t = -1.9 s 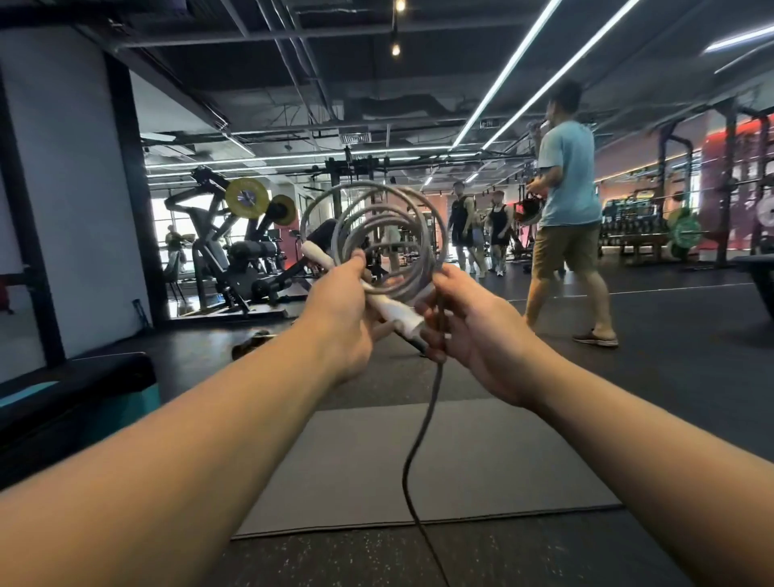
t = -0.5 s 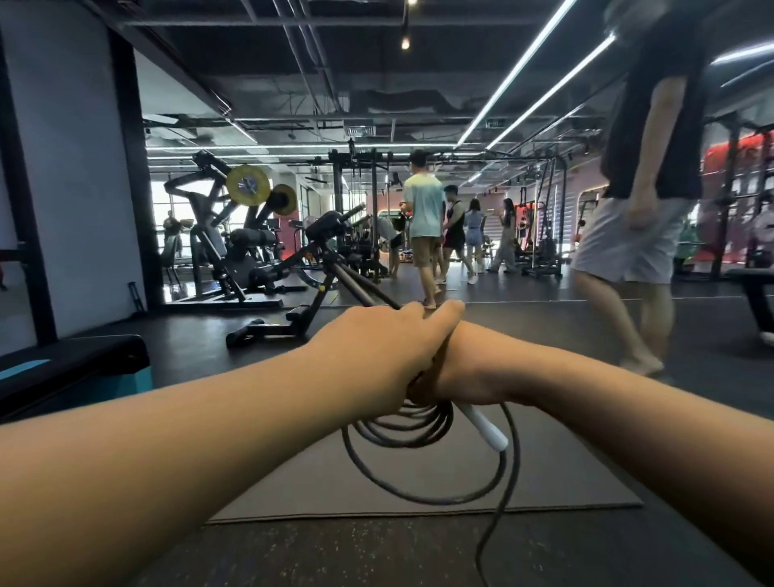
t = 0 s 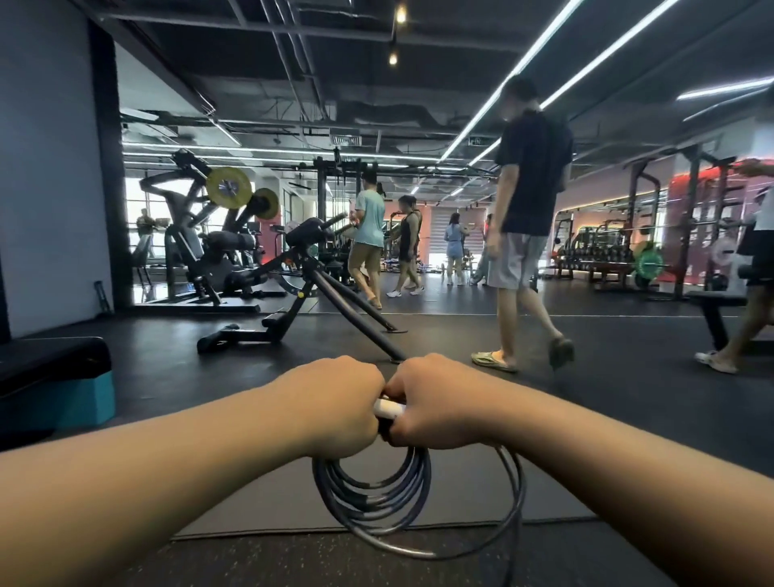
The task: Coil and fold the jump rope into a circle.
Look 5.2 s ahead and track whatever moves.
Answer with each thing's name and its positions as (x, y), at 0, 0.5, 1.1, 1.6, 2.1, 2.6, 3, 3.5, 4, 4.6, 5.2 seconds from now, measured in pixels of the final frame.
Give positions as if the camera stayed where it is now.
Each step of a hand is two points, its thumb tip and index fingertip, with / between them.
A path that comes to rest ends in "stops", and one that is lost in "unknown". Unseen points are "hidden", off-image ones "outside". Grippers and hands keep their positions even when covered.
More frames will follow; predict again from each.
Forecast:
gray jump rope with white handle: (381, 474) (306, 439) (308, 364) (362, 299) (366, 313) (371, 314) (375, 317) (382, 347) (392, 393) (394, 421) (305, 389)
left hand: (381, 415)/(376, 416) (326, 379)/(314, 386) (295, 338)/(293, 355) (347, 309)/(383, 326) (378, 315)/(404, 326) (320, 284)/(358, 312) (332, 302)/(383, 344) (315, 334)/(244, 304) (382, 351)/(390, 313) (398, 392)/(389, 387) (308, 351)/(303, 360)
right hand: (386, 436)/(389, 431) (396, 371)/(449, 390) (430, 315)/(430, 342) (353, 326)/(360, 325) (363, 327)/(361, 332) (370, 311)/(365, 329) (373, 329)/(355, 349) (394, 351)/(399, 369) (386, 366)/(389, 351) (389, 395)/(396, 388) (395, 326)/(442, 357)

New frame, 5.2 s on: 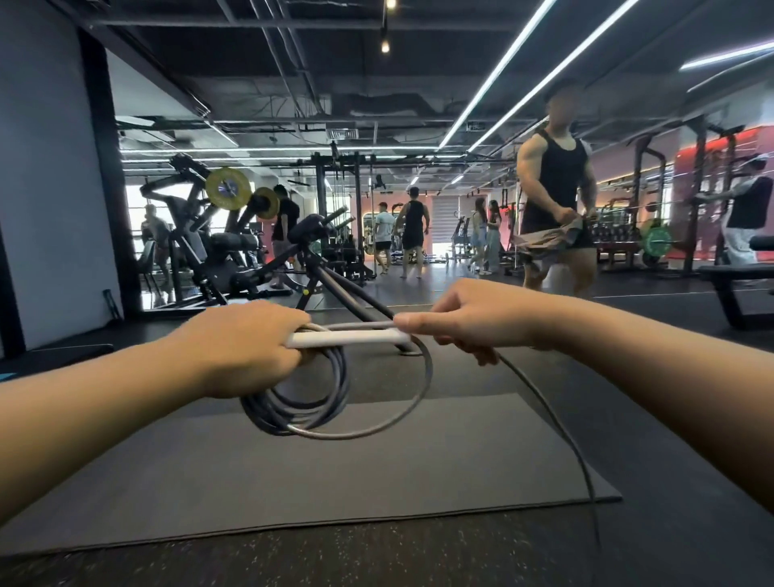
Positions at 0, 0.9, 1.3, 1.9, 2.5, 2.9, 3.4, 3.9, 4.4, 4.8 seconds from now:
gray jump rope with white handle: (308, 385) (395, 288) (389, 296) (377, 301) (415, 405) (382, 409) (376, 421) (300, 397) (356, 290) (370, 256)
left hand: (309, 347)/(305, 356) (365, 283)/(422, 303) (330, 255)/(388, 283) (329, 273)/(379, 312) (405, 349)/(429, 280) (397, 379)/(388, 379) (394, 399)/(379, 388) (347, 361)/(305, 370) (345, 269)/(365, 301) (344, 245)/(381, 273)
right hand: (395, 317)/(445, 346) (382, 292)/(372, 307) (402, 288)/(393, 310) (367, 308)/(362, 321) (385, 372)/(403, 366) (376, 397)/(389, 374) (384, 390)/(394, 378) (447, 311)/(481, 335) (400, 281)/(385, 308) (360, 269)/(373, 290)

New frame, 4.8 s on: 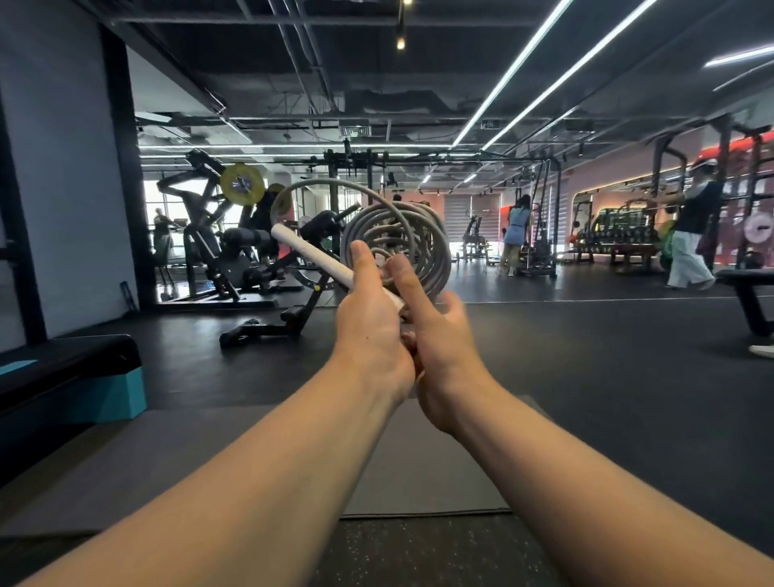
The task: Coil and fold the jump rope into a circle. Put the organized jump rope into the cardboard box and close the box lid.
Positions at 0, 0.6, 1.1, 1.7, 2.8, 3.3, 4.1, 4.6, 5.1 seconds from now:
gray jump rope with white handle: (393, 248) (395, 250) (396, 312) (402, 377) (391, 415) (421, 297) (409, 335) (415, 346) (389, 370)
left hand: (367, 236)/(404, 266) (396, 258)/(434, 278) (394, 317)/(386, 281) (437, 356)/(438, 316) (445, 321)/(452, 368) (367, 211)/(397, 242) (383, 303)/(375, 338) (426, 365)/(418, 268) (408, 364)/(389, 358)
right hand: (384, 261)/(393, 283) (405, 275)/(404, 273) (395, 310)/(395, 296) (416, 356)/(412, 294) (466, 330)/(492, 346) (535, 271)/(435, 315) (430, 307)/(413, 317) (418, 305)/(409, 310) (410, 309)/(410, 290)

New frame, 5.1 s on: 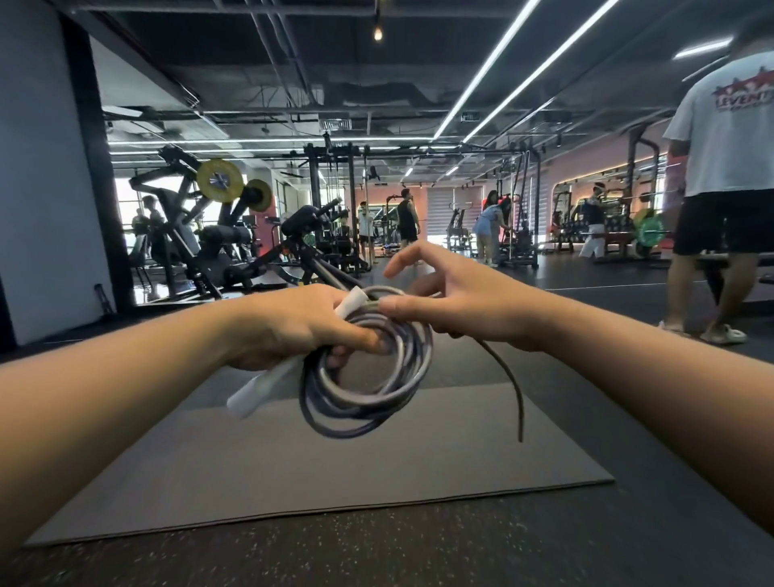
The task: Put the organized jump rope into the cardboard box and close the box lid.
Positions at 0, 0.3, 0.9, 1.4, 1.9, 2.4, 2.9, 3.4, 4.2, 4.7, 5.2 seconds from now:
gray jump rope with white handle: (366, 361) (332, 341) (339, 311) (172, 359) hidden hidden outside outside hidden hidden hidden
left hand: (385, 354)/(366, 349) (351, 321)/(335, 324) (332, 309)/(338, 325) (154, 357)/(162, 371) unknown
right hand: (384, 298)/(385, 281) (423, 297)/(437, 331) (354, 306)/(346, 328) (194, 356)/(174, 353) outside outside outside outside outside outside outside

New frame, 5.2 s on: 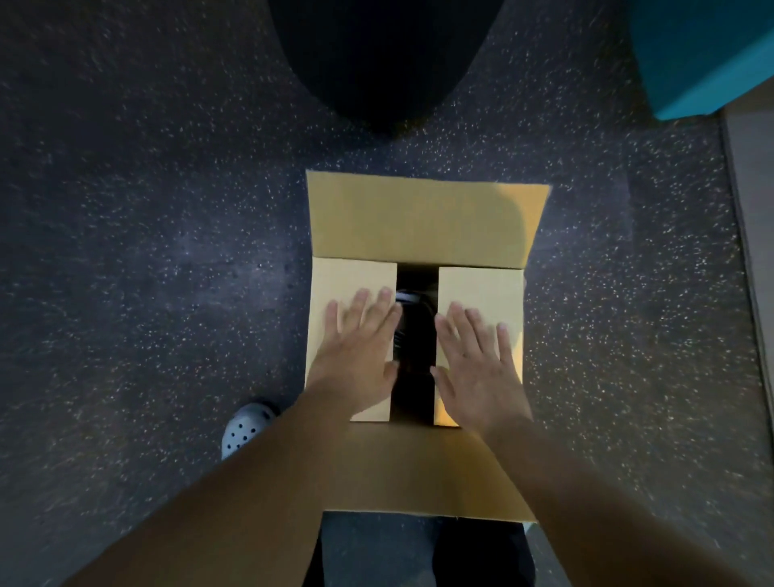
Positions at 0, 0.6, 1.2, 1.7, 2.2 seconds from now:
left hand: (398, 353)/(395, 295) (450, 418)/(427, 319) (410, 380)/(400, 280) (388, 345)/(397, 318) (400, 342)/(399, 318)
right hand: (435, 364)/(445, 311) (447, 340)/(449, 282) (423, 281)/(433, 237) (448, 375)/(432, 338) (444, 363)/(434, 333)

